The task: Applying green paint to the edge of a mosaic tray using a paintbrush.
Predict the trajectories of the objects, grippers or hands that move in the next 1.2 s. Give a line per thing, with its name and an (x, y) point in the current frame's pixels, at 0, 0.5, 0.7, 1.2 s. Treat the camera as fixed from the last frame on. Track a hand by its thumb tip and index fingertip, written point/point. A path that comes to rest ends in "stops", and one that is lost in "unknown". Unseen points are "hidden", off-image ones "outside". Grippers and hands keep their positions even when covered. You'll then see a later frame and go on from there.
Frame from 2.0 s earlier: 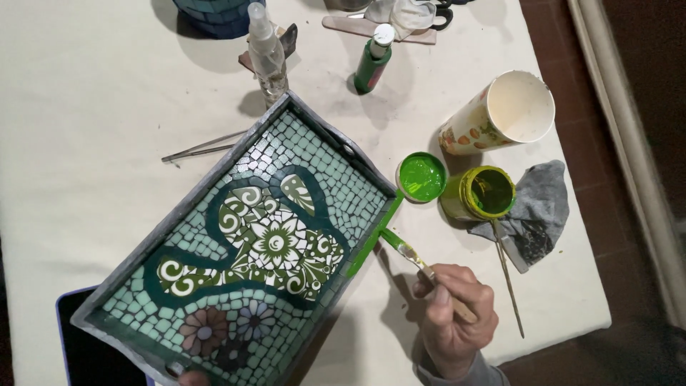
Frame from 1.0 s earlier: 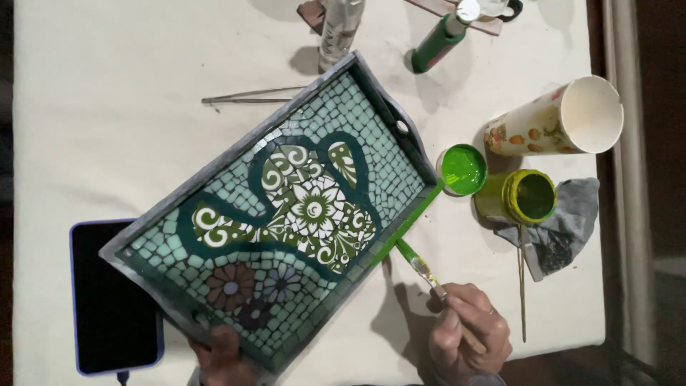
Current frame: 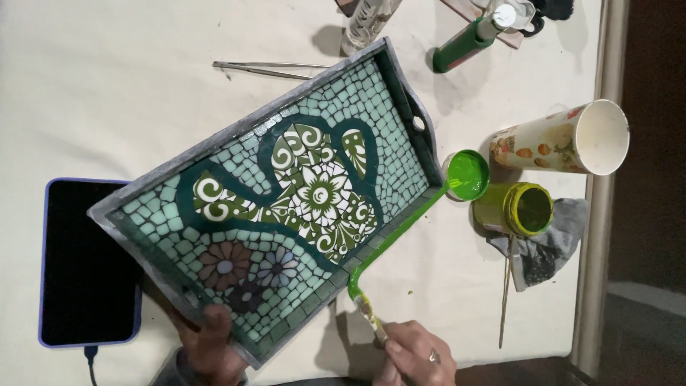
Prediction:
flat wooden paintbrush with green tip: (378, 327) (421, 309) (426, 298) (403, 316)
left hand: (227, 314)/(161, 270) (222, 307)/(151, 252) (225, 309)/(160, 248) (227, 304)/(159, 249)
right hand: (391, 344)/(407, 348) (442, 321)/(447, 318) (445, 315)/(447, 314) (418, 344)/(425, 339)

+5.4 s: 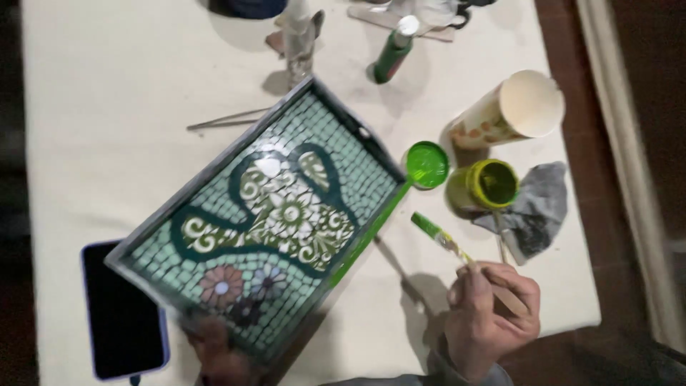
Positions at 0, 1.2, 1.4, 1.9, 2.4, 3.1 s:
mosaic tray with teapot design: hidden (257, 223) (254, 224) (249, 226) (246, 228) (243, 224)
flat wooden paintbrush with green tip: (467, 261) (366, 324) (372, 332) (365, 328) stops
right hand: (478, 279)/(492, 276) (380, 343)/(373, 338) (387, 352)/(385, 335) (379, 340)/(371, 332) (387, 353)/(376, 350) (378, 345)/(370, 336)

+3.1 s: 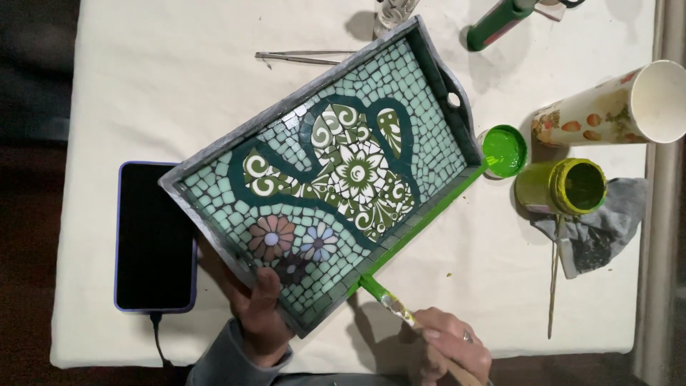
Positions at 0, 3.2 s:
mosaic tray with teapot design: (327, 177) (175, 212)
flat wooden paintbrush with green tip: (414, 323) (524, 48)
left hand: (267, 350)/(210, 296) (109, 352)/(106, 311)
right hand: (427, 343)/(420, 331) (486, 94)/(493, 78)

